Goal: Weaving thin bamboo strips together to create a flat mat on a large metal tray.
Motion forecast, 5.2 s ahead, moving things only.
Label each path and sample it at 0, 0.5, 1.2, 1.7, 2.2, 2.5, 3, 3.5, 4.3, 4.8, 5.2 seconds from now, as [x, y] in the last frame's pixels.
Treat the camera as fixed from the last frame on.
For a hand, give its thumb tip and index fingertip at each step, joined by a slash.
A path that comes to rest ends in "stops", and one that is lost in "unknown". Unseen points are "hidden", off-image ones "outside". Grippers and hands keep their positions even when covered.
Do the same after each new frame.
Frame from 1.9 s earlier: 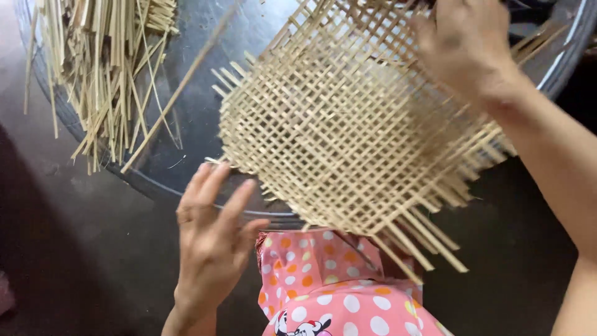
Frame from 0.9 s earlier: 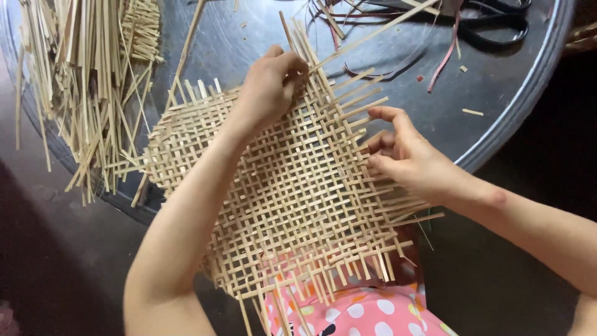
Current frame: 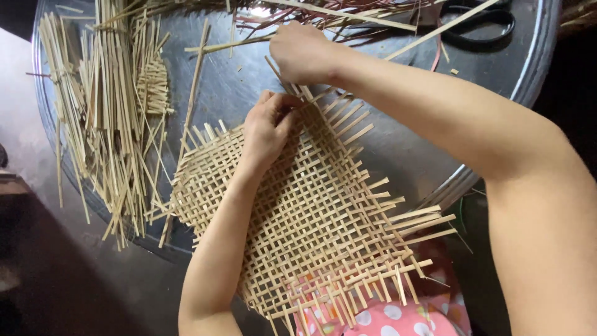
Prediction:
woven bamboo mat: [294, 205] [293, 207] [288, 207] [286, 208] [282, 206] [283, 206] [286, 208] [291, 210] [283, 208] stops
left hand: [296, 112]/[300, 106] [292, 114]/[297, 107] [298, 112]/[296, 113] [290, 116]/[294, 108] [293, 109]/[293, 108] [291, 110]/[291, 109] [290, 111]/[286, 112] [291, 111]/[289, 111] [289, 111]/[285, 114] [291, 112]/[288, 100] [291, 113]/[285, 107]
right hand: [288, 61]/[292, 63] [281, 62]/[276, 59] [293, 79]/[287, 58] [295, 72]/[292, 66] [294, 57]/[293, 60] [351, 100]/[361, 108] [290, 75]/[285, 75] [285, 94]/[301, 76] [281, 78]/[291, 77] [280, 82]/[285, 76] [279, 81]/[287, 73]

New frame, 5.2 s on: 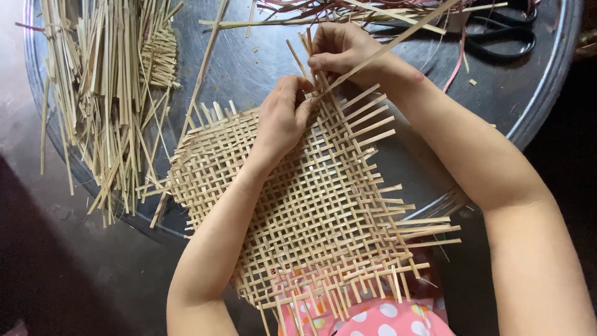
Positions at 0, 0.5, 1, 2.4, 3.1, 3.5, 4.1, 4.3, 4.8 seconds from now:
left hand: [314, 99]/[309, 91] [315, 100]/[306, 95] [308, 86]/[303, 95] [309, 93]/[305, 101] [313, 99]/[311, 100] [321, 103]/[322, 79] [314, 94]/[317, 93] [316, 95]/[323, 84] [322, 91]/[322, 90]
right hand: [308, 63]/[317, 56] [310, 62]/[320, 56] [310, 64]/[320, 59] [335, 60]/[341, 65] [322, 66]/[322, 69] [351, 70]/[382, 82] [343, 60]/[318, 61] [323, 66]/[311, 64] [320, 66]/[315, 56]

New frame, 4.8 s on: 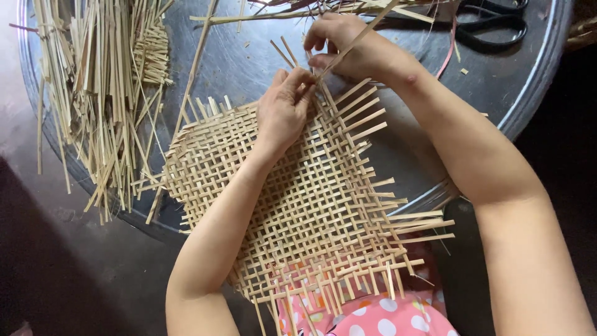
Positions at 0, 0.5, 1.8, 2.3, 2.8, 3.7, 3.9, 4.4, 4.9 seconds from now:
left hand: [315, 87]/[316, 85] [307, 92]/[304, 82] [303, 102]/[303, 95] [302, 112]/[306, 97] [337, 138]/[316, 103] [320, 118]/[322, 102] [299, 95]/[304, 89] [301, 80]/[296, 78] [300, 77]/[298, 79]
right hand: [314, 62]/[308, 51] [345, 79]/[331, 63] [347, 79]/[340, 79] [348, 82]/[341, 81] [343, 82]/[340, 81] [344, 80]/[336, 78] [366, 25]/[374, 39] [365, 75]/[350, 92] [351, 88]/[332, 84]

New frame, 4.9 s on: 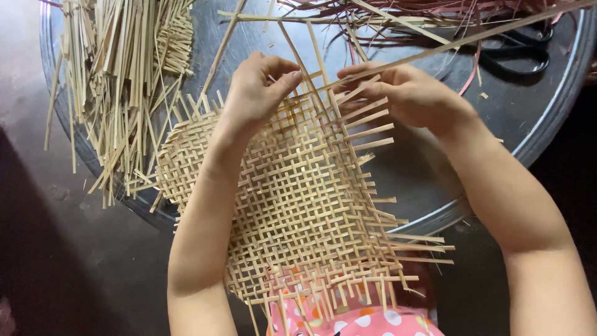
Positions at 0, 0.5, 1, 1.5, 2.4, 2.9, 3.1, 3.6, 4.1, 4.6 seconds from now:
woven bamboo mat: [282, 194] [271, 197] [274, 196] [270, 195] [274, 196] [270, 198] [270, 199] [269, 198] [266, 198] [264, 199]
left hand: [302, 73]/[300, 74] [312, 81]/[298, 72] [312, 80]/[286, 50] [296, 69]/[291, 59] [300, 77]/[307, 69] [302, 73]/[290, 57] [302, 73]/[289, 44] [298, 73]/[300, 73] [295, 75]/[297, 68] [298, 77]/[296, 74]
right hand: [360, 89]/[338, 80] [328, 79]/[310, 81] [337, 81]/[317, 83] [334, 80]/[315, 80] [334, 83]/[311, 72] [330, 81]/[311, 68] [330, 81]/[314, 69] [332, 75]/[314, 68] [330, 80]/[315, 72] [318, 79]/[311, 74]

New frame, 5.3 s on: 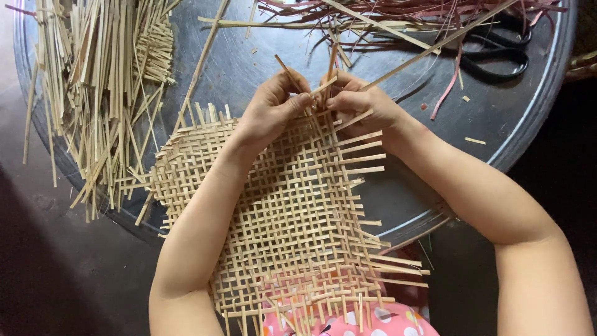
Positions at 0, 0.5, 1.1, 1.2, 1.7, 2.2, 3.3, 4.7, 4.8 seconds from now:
left hand: [312, 93]/[313, 91] [314, 95]/[315, 93] [315, 95]/[315, 94] [310, 92]/[312, 95] [307, 107]/[305, 104] [311, 132]/[314, 118] [310, 137]/[315, 112] [312, 136]/[313, 117] [313, 136]/[313, 117]
right hand: [329, 104]/[325, 88] [324, 102]/[324, 89] [322, 86]/[327, 87] [321, 88]/[326, 89] [320, 93]/[327, 94] [322, 103]/[327, 100] [350, 151]/[337, 136] [344, 144]/[325, 122] [339, 146]/[326, 121]

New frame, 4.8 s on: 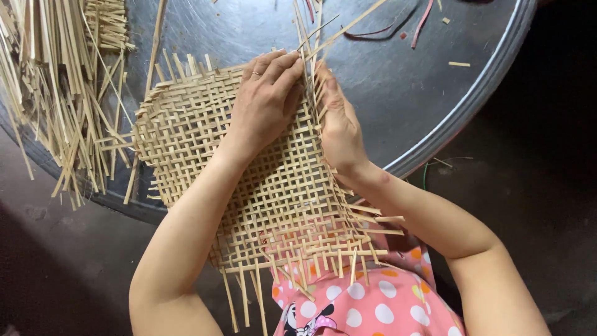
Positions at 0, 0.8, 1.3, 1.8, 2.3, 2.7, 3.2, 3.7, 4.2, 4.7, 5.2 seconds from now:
woven bamboo mat: [250, 166] [251, 171] [247, 174] [277, 163] [298, 195] [286, 203] [287, 209] [285, 209] [287, 209] [282, 207] [279, 205]
left hand: [304, 83]/[303, 62] [296, 91]/[308, 61] [297, 95]/[304, 56] [238, 86]/[222, 54] [319, 127]/[321, 88] [330, 138]/[317, 91] [326, 136]/[320, 99] [319, 130]/[330, 113] [306, 165]/[289, 105] [177, 91]/[174, 58] [195, 113]/[180, 50]
right hand: [331, 82]/[317, 62] [333, 98]/[308, 74] [416, 242]/[373, 201] [413, 135]/[398, 118] [383, 102]/[382, 78] [370, 124]/[380, 106] [369, 134]/[375, 140] [362, 145]/[370, 148] [366, 137]/[372, 157] [375, 141]/[373, 158] [380, 139]/[371, 154]

